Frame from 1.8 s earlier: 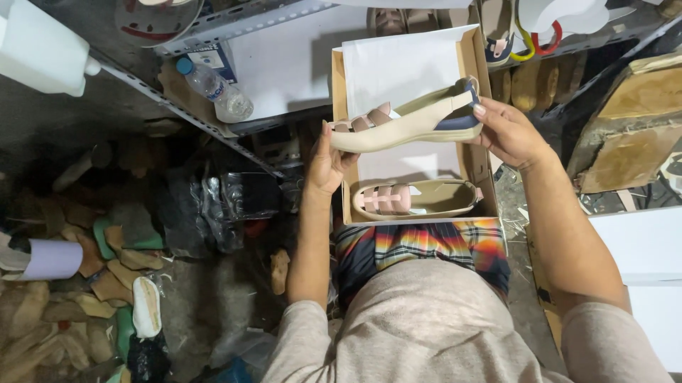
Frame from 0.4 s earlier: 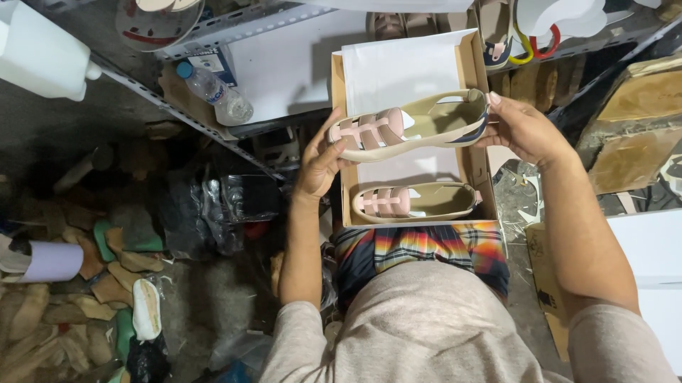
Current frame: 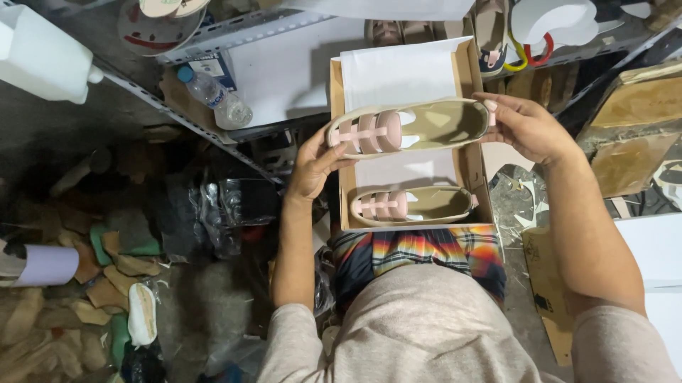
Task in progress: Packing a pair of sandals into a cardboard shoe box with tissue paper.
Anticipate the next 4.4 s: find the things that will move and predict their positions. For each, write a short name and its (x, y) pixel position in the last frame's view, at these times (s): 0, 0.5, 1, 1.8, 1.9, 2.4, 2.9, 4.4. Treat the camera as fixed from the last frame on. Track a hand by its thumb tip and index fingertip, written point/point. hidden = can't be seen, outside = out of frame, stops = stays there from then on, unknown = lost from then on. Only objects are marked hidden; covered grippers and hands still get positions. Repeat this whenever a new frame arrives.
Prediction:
beige sandal with pink straps: (410, 128) (415, 136) (412, 140) (407, 132) (409, 135) (408, 124) (412, 126) (415, 167)
left hand: (340, 147)/(340, 121) (343, 162)/(344, 130) (340, 166)/(341, 136) (335, 160)/(334, 131) (334, 152)/(333, 125) (326, 122)/(342, 125) (333, 131)/(342, 120) (350, 182)/(360, 168)
right hand: (488, 108)/(472, 100) (492, 137)/(482, 102) (487, 143)/(476, 109) (484, 128)/(471, 101) (484, 116)/(470, 101) (484, 118)/(469, 108) (490, 122)/(474, 108) (476, 173)/(470, 147)

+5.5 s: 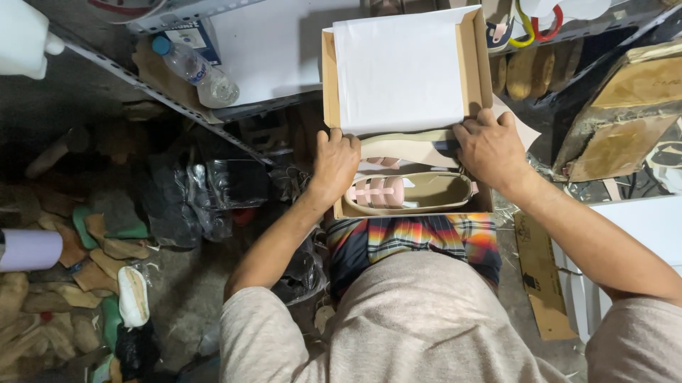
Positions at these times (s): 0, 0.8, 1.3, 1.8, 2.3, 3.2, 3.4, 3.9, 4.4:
white tissue paper sheet: (399, 77) (399, 77) (404, 74) (399, 74) (402, 72) (421, 127) (411, 155) (416, 170) (405, 176)
left hand: (350, 152)/(352, 144) (354, 153)/(353, 143) (344, 152)/(350, 150) (344, 151)/(351, 148) (342, 151)/(350, 147) (359, 151)/(330, 108) (370, 163)/(354, 105) (359, 206)/(366, 179) (367, 198)/(366, 181)
right hand: (463, 152)/(460, 130) (465, 147)/(465, 135) (444, 15)/(444, 13) (421, 13)/(419, 14) (430, 5)/(428, 8) (461, 98)/(480, 99) (455, 141)/(477, 144) (498, 156)/(493, 184) (472, 192)/(475, 164)

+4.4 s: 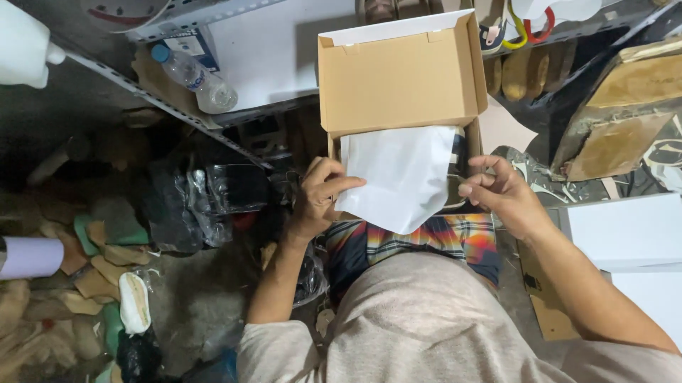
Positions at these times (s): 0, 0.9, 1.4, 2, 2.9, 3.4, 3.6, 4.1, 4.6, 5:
white tissue paper sheet: (399, 178) (394, 184) (402, 178) (408, 166) (402, 174) stops
left hand: (364, 201)/(363, 184) (346, 198)/(341, 171) (347, 197)/(342, 166) (350, 202)/(347, 175) (349, 210)/(356, 191) (348, 210)/(354, 194) (354, 187)/(355, 182) (338, 162)/(341, 157) (321, 121)/(322, 123) (318, 120)/(324, 126)
right hand: (468, 192)/(471, 165) (452, 191)/(439, 202) (478, 185)/(470, 170) (481, 198)/(472, 188) (468, 219)/(461, 212) (481, 181)/(479, 177) (470, 167)/(470, 157) (464, 148)/(455, 142) (486, 103)/(483, 104) (484, 102)/(479, 103)

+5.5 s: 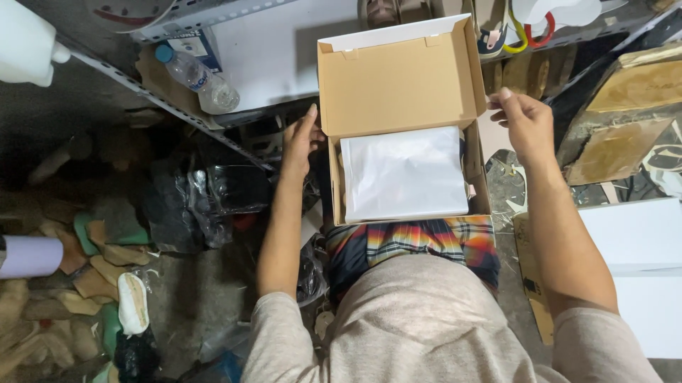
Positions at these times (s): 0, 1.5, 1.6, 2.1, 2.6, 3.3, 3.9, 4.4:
white cardboard shoe box: (405, 131) (404, 128) (403, 128) (406, 130) (412, 143) (413, 175) stops
left hand: (314, 108)/(320, 120) (323, 115)/(324, 102) (325, 121)/(326, 105) (323, 136)/(327, 117) (326, 151)/(327, 129) (321, 159)/(323, 143) (345, 221)/(330, 199) (336, 209)/(328, 189)
right hand: (505, 92)/(492, 100) (488, 91)/(483, 84) (487, 101)/(481, 87) (488, 126)/(479, 114) (489, 136)/(483, 120) (500, 143)/(484, 132) (491, 204)/(489, 194) (485, 198)/(483, 181)

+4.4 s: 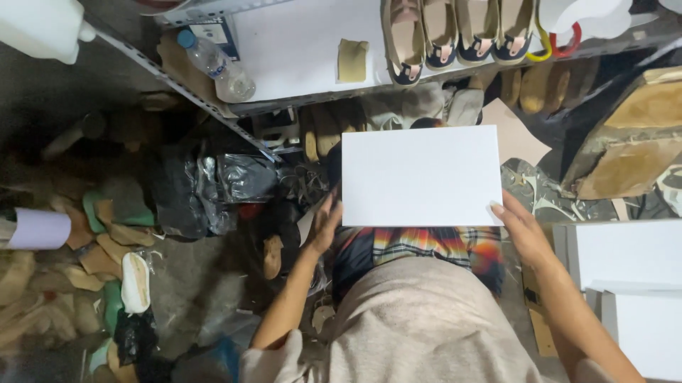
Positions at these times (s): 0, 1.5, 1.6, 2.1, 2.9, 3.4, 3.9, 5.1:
white cardboard shoe box: (421, 177) (421, 114) (425, 111) (438, 121) (412, 100) (386, 111) (402, 101) (407, 99)
left hand: (344, 206)/(336, 185) (337, 131)/(327, 128) (327, 136)/(317, 126) (354, 145)/(348, 133) (327, 109)/(318, 101) (288, 92)/(302, 85) (316, 97)/(317, 91) (331, 114)/(336, 110)
right hand: (495, 205)/(494, 188) (516, 99)/(511, 97) (525, 96)/(517, 94) (534, 64)/(521, 74) (510, 110)/(499, 92) (494, 158)/(456, 133) (529, 105)/(486, 92) (488, 127)/(492, 97)

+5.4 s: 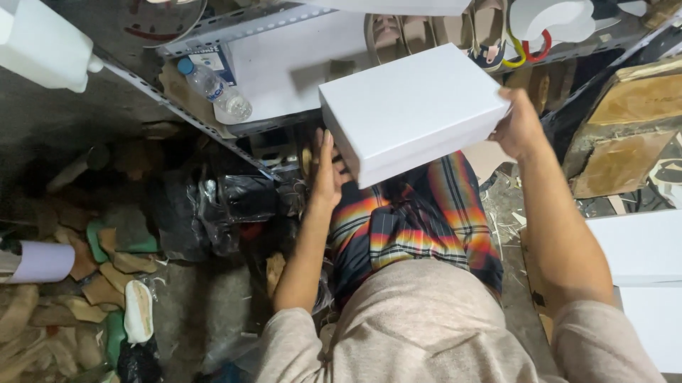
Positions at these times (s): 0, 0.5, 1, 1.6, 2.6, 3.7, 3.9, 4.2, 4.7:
white cardboard shoe box: (412, 112) (420, 113) (393, 118) (399, 114) (529, 116) (673, 221) (656, 233) (657, 227) (657, 227)
left hand: (326, 133)/(330, 133) (327, 143)/(350, 138) (323, 100)/(334, 111) (326, 108)/(331, 118) (447, 149)/(418, 147) (344, 168)/(357, 163) (344, 170)/(357, 164) (348, 167)/(360, 161) (352, 165)/(361, 158)
right hand: (504, 92)/(488, 91) (514, 84)/(495, 80) (479, 119)/(474, 102) (489, 111)/(481, 92) (497, 184)/(525, 171) (642, 253)/(634, 253) (634, 269)/(649, 269) (625, 239)/(654, 231) (593, 199)/(622, 200)

